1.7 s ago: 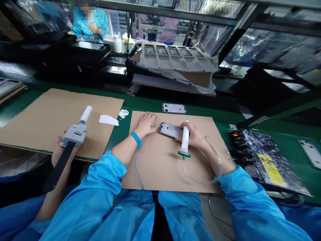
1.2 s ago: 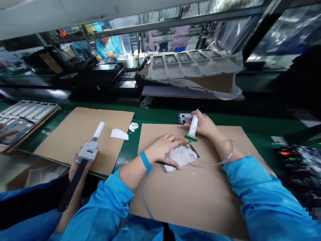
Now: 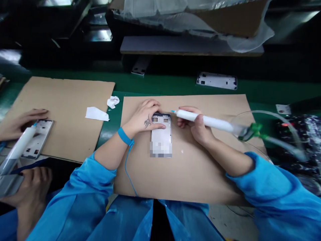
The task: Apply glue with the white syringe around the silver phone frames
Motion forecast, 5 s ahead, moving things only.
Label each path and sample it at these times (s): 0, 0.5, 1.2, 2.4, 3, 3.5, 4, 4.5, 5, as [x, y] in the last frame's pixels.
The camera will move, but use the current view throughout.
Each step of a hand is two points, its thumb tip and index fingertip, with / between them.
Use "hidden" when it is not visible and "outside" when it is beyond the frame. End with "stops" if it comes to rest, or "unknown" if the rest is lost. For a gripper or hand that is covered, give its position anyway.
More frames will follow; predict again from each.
white glue syringe: [211, 123] [211, 116] [209, 120] [211, 120] [209, 119] [211, 119] stops
left hand: [169, 129]/[162, 114] [170, 132]/[163, 119] [167, 131]/[163, 119] stops
right hand: [195, 113]/[181, 108] [171, 119]/[176, 116] [166, 120]/[174, 117] [167, 122]/[174, 118] [166, 123]/[175, 119] [168, 123]/[175, 119] [166, 124]/[176, 119] [167, 122]/[178, 120] [169, 121]/[178, 119]

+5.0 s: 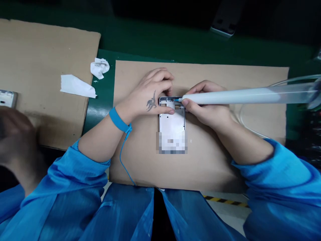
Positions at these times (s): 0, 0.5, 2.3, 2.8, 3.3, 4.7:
white glue syringe: [243, 96] [243, 97] [205, 130] [222, 52] [272, 32] [255, 92]
silver phone frame: [172, 125] [172, 125] [173, 116] [274, 26] stops
silver phone frame: [227, 18] [227, 18] [227, 18] [227, 18] outside [170, 126]
left hand: [174, 116]/[169, 99] [176, 117]/[169, 99] [157, 78]/[159, 74] [153, 77]/[154, 70] [165, 98]/[161, 80] [169, 118]/[164, 96]
right hand: [177, 100]/[188, 97] [176, 98]/[188, 97] [177, 115]/[174, 101] [214, 44]/[235, 20] [258, 45]/[311, 19] [222, 86]/[195, 79]

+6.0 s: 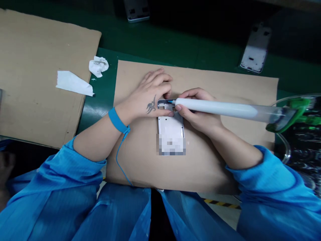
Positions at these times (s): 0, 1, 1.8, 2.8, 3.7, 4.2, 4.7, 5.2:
white glue syringe: [226, 110] [228, 109] [227, 107] [235, 106] [234, 105] [229, 105] [227, 107] [231, 106]

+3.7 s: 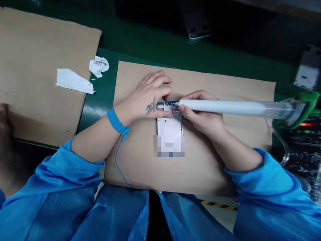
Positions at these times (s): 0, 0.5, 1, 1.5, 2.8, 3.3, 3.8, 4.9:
white glue syringe: [233, 108] [229, 108] [226, 110] [231, 109] [225, 61] [236, 48] hidden [213, 109]
silver phone frame: [170, 129] [169, 129] [170, 129] [170, 130] [293, 42] stops
silver phone frame: [195, 20] [195, 20] [195, 20] [195, 20] [195, 20] [266, 4] hidden [170, 131]
brown cardboard sheet: [192, 131] [192, 131] [192, 131] [192, 131] [192, 131] [178, 146] [177, 158] [199, 145]
left hand: [172, 118]/[165, 103] [172, 119]/[165, 103] [172, 118]/[165, 103] [172, 119]/[165, 104] [160, 95]/[163, 80] [165, 135]/[177, 106] [156, 128]/[163, 86] [165, 117]/[168, 90]
right hand: [176, 106]/[183, 103] [173, 107]/[181, 102] [173, 108]/[180, 102] [175, 106]/[183, 102] [233, 41]/[241, 28] [224, 49]/[257, 32] unknown

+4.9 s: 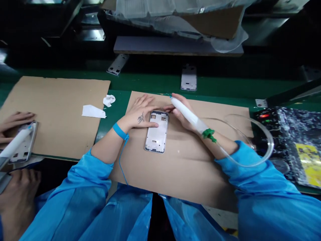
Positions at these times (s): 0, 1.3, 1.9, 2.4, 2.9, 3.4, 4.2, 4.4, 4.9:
white glue syringe: [189, 116] [192, 118] [195, 116] [195, 117] [195, 117] [195, 116] stops
left hand: [159, 127]/[159, 108] [161, 129]/[157, 118] stops
right hand: [173, 112]/[170, 95] [159, 119]/[166, 116] stops

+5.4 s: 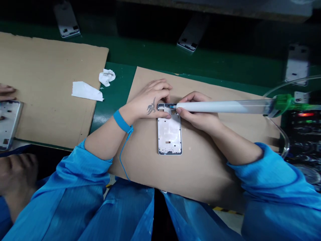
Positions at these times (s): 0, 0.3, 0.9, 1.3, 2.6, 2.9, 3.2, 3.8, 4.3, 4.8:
white glue syringe: [224, 106] [225, 105] [224, 106] [224, 106] [224, 107] [224, 107] [228, 108] [198, 119] [244, 65] [269, 51]
silver phone frame: [170, 129] [169, 129] [169, 129] [169, 128] [170, 129] [170, 129] [173, 124] [175, 105] [210, 25] [210, 25]
left hand: [169, 120]/[166, 105] [169, 121]/[166, 105] [169, 121]/[166, 105] [170, 121]/[166, 106] [170, 121]/[166, 106] [170, 121]/[166, 106] [174, 114]/[167, 96] [159, 88]/[156, 88] [154, 91]/[154, 88] [166, 116]/[165, 97]
right hand: [173, 110]/[181, 107] [173, 109]/[182, 107] [174, 107]/[182, 105] [173, 106]/[181, 105] [173, 107]/[182, 104] [173, 108]/[182, 105] [183, 102]/[184, 98] [174, 102]/[176, 89] [238, 55]/[256, 41] [254, 62]/[302, 42]

